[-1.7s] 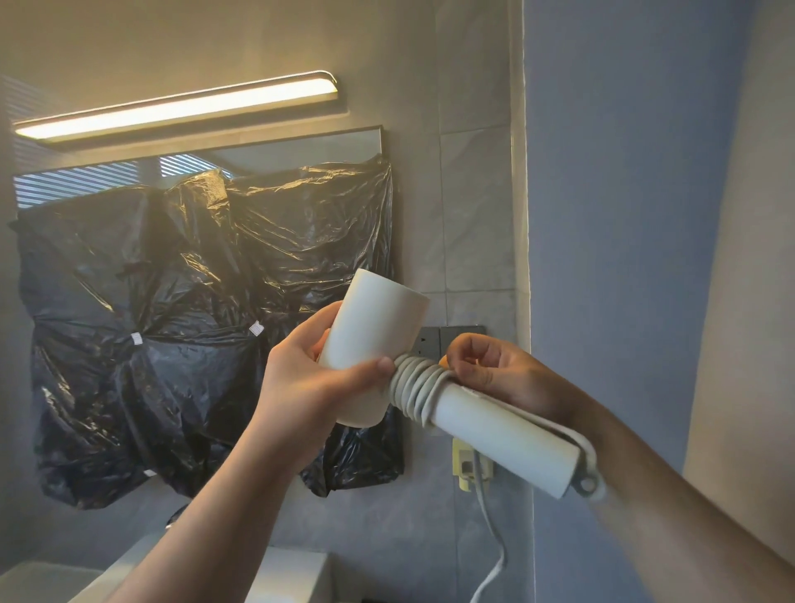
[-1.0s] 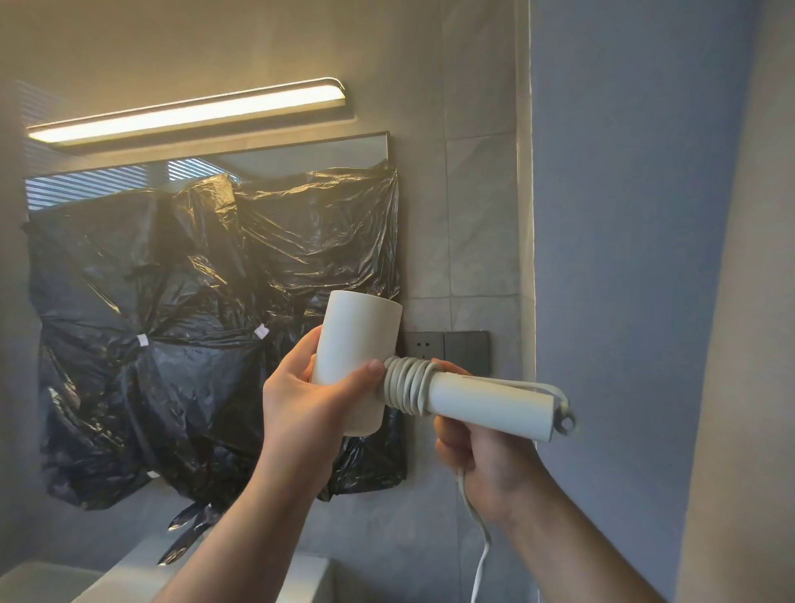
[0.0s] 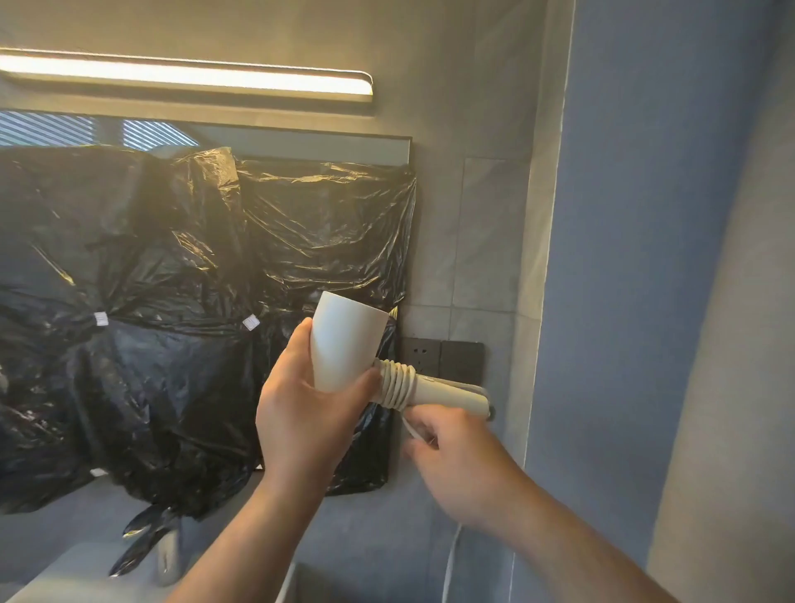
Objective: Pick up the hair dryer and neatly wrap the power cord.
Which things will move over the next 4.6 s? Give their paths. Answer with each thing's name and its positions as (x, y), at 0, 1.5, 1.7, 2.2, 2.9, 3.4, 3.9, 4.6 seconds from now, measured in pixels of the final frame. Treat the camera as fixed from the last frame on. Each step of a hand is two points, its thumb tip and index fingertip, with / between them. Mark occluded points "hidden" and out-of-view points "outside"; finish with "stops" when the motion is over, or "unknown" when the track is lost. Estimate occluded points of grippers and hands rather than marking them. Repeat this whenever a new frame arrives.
white hair dryer with power cord: (385, 379) (334, 395) (331, 394) (344, 398) (330, 395) (334, 376) (320, 368) (317, 380)
left hand: (377, 366)/(314, 313) (339, 397)/(276, 299) (364, 438)/(280, 296) (325, 377)/(313, 322) (308, 373)/(300, 306) (300, 351)/(298, 317) (294, 345)/(272, 330) (309, 365)/(281, 317)
right hand: (403, 431)/(390, 418) (349, 389)/(371, 394) (345, 387)/(373, 391) (377, 390)/(379, 396) (365, 386)/(361, 402) (378, 382)/(376, 376) (346, 403)/(329, 396) (345, 396)/(343, 399)

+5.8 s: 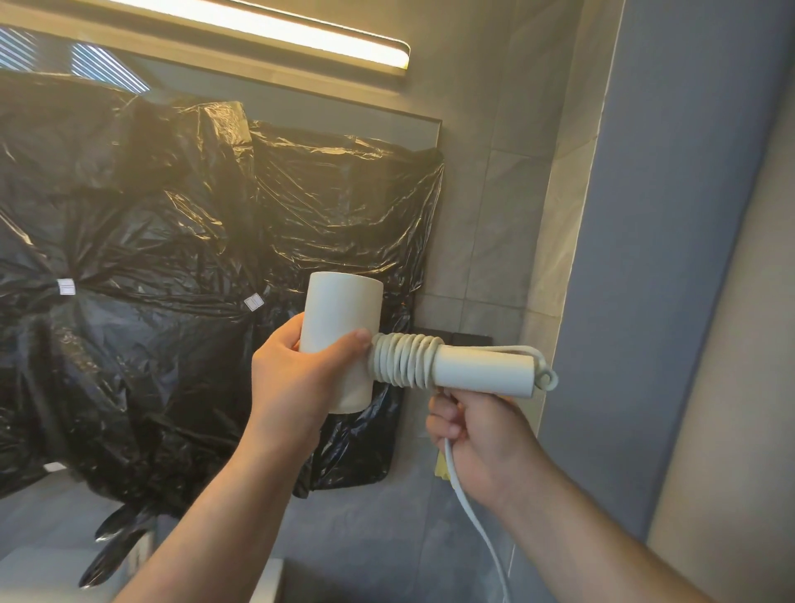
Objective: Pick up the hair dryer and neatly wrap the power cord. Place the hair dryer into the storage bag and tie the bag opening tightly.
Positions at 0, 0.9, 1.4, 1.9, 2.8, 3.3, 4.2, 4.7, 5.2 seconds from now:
white hair dryer with power cord: (397, 358) (386, 349) (395, 381) (395, 356) (368, 355) (368, 378) (401, 395) (395, 445) (414, 513)
left hand: (372, 333)/(345, 318) (379, 332)/(333, 282) (383, 356)/(363, 313) (363, 330)/(348, 316) (356, 336)/(314, 316) (355, 362)/(313, 334) (367, 368)/(355, 347) (356, 436)/(363, 449) (400, 531)/(388, 512)
right hand: (432, 385)/(440, 360) (434, 380)/(417, 387) (429, 393)/(441, 385) (450, 352)/(441, 336) (404, 396)/(396, 410) (425, 417)/(408, 412) (461, 374)/(456, 375) (427, 441)/(409, 412) (422, 489)/(419, 486)

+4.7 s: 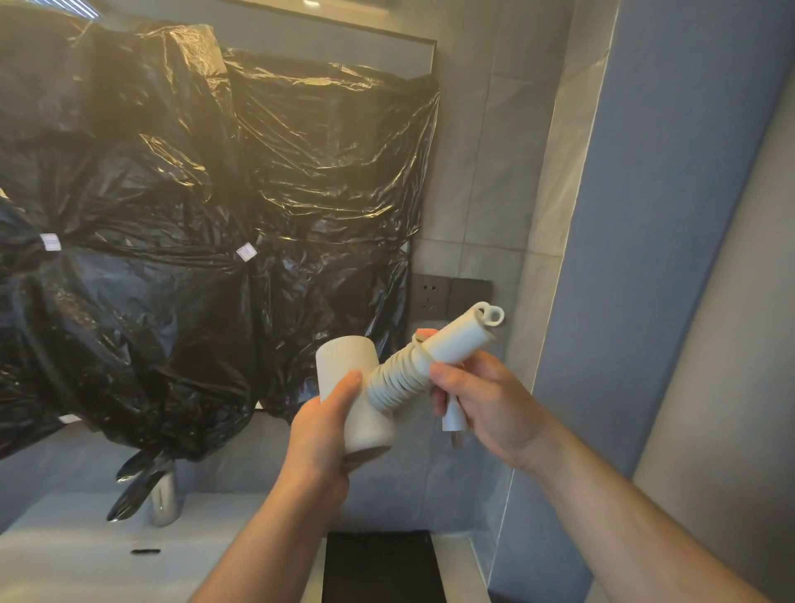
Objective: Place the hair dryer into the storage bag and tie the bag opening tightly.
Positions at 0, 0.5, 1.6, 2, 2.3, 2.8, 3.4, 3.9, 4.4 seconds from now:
white hair dryer with power cord: (395, 379) (416, 443) outside outside outside outside outside outside outside
left hand: (357, 374)/(364, 387) (402, 458)/(391, 444) outside outside outside/(331, 583) outside/(371, 569) outside outside outside
right hand: (427, 371)/(408, 346) (422, 419)/(420, 417) outside outside outside outside outside outside outside

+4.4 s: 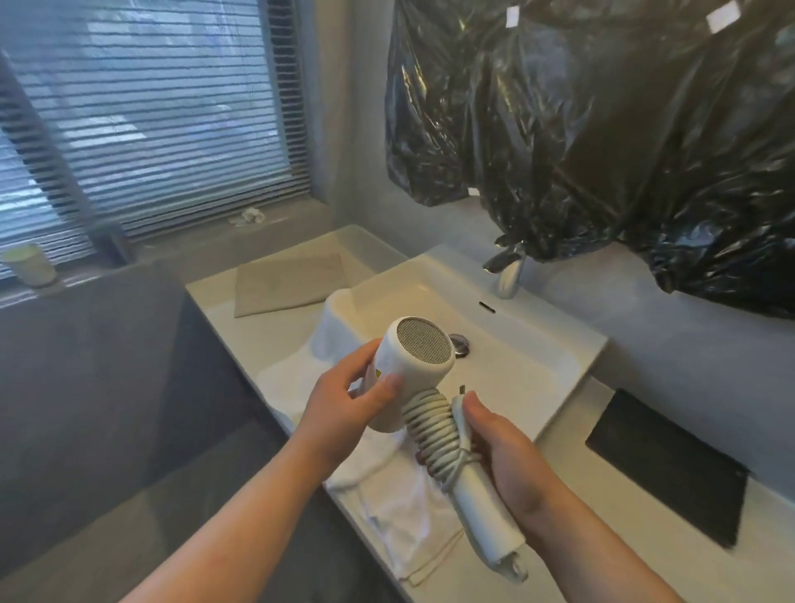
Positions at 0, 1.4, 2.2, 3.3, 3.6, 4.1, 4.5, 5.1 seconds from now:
white hair dryer with power cord: (429, 416) (252, 248) (278, 243) (304, 241) (326, 249) (337, 259) (337, 266) (299, 278)
beige drawstring storage bag: (289, 283) (289, 283) (289, 283) (289, 283) (282, 279) (301, 272) (293, 270) (289, 249)
left hand: (404, 375)/(401, 339) (249, 256)/(256, 262) (284, 233)/(282, 253) (310, 228)/(298, 247) (304, 288)/(309, 285) (289, 276)/(305, 281) (321, 295)/(320, 295) (288, 259)/(284, 254)
right hand: (464, 388)/(416, 427) (258, 256)/(259, 254) (278, 226)/(288, 231) (307, 228)/(318, 236) (339, 238)/(341, 248) (354, 241)/(353, 260) (356, 247)/(354, 267) (313, 263)/(319, 276)

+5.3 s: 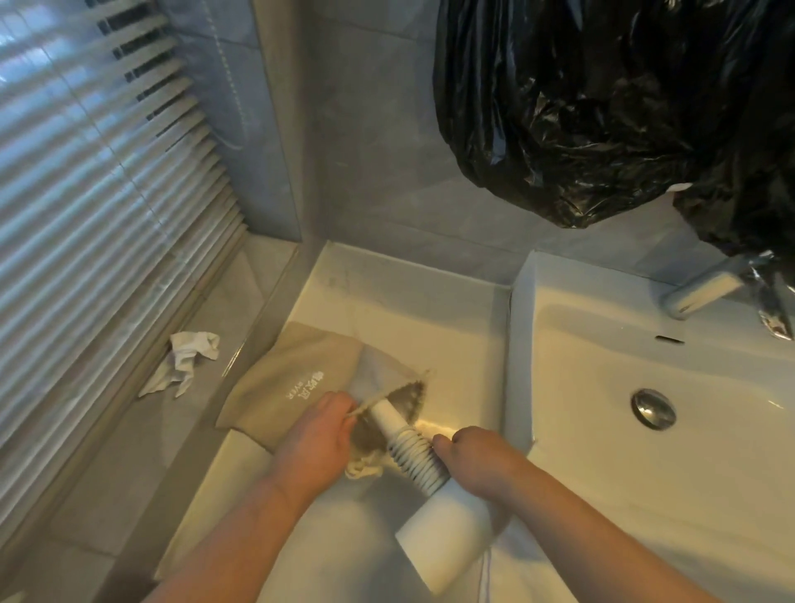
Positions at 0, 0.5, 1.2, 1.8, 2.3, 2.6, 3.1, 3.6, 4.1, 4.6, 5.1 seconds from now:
white hair dryer with power cord: (430, 485) (424, 489) (387, 503) (385, 498) (392, 500) (387, 496) (377, 486) (371, 478) (368, 462) hidden hidden
beige drawstring storage bag: (320, 388) (371, 387) (360, 390) (361, 389) (369, 392) (372, 393) (380, 390) (384, 389) (394, 383) (398, 381) (401, 375)
left hand: (350, 415)/(352, 414) (350, 489)/(377, 463) (342, 493)/(361, 482) (373, 510)/(367, 462) (380, 509)/(360, 450) (374, 506)/(347, 444) (349, 495)/(346, 453) (341, 476)/(330, 456) (338, 461)/(333, 464) (309, 458)/(312, 458) (374, 423)/(367, 431)
right hand: (441, 441)/(444, 438) (448, 441)/(434, 464) (437, 461)/(426, 464) (428, 460)/(436, 461) (438, 480)/(426, 452) (410, 533)/(426, 459) (397, 515)/(429, 485) (399, 480)/(425, 501) (397, 467)/(422, 465) (406, 466)/(424, 452) (416, 426)/(417, 437)

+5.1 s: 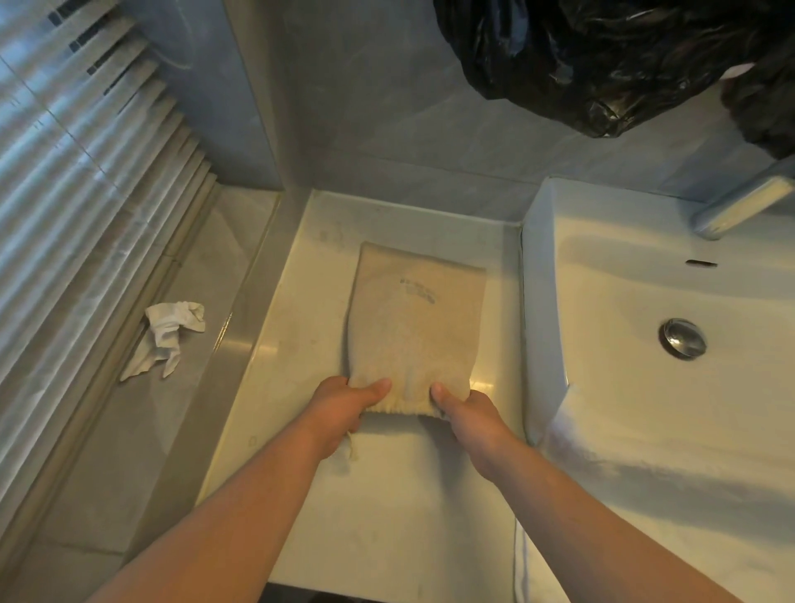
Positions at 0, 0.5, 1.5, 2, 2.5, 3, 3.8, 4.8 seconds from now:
beige drawstring storage bag: (414, 329) (412, 345) (414, 360) (419, 382) (415, 396) (415, 400) (417, 401) (374, 407)
left hand: (388, 383)/(381, 393) (385, 360)/(375, 382) (345, 440)/(345, 461) (292, 450)/(291, 481) (360, 481)/(363, 506) (362, 472)/(361, 502) (391, 455)/(390, 407) (332, 374)/(326, 378)
right hand: (435, 382)/(437, 392) (445, 366)/(450, 391) (468, 467)/(463, 476) (529, 489)/(541, 525) (471, 485)/(469, 512) (471, 481)/(473, 499) (477, 479)/(471, 436) (436, 410)/(451, 412)

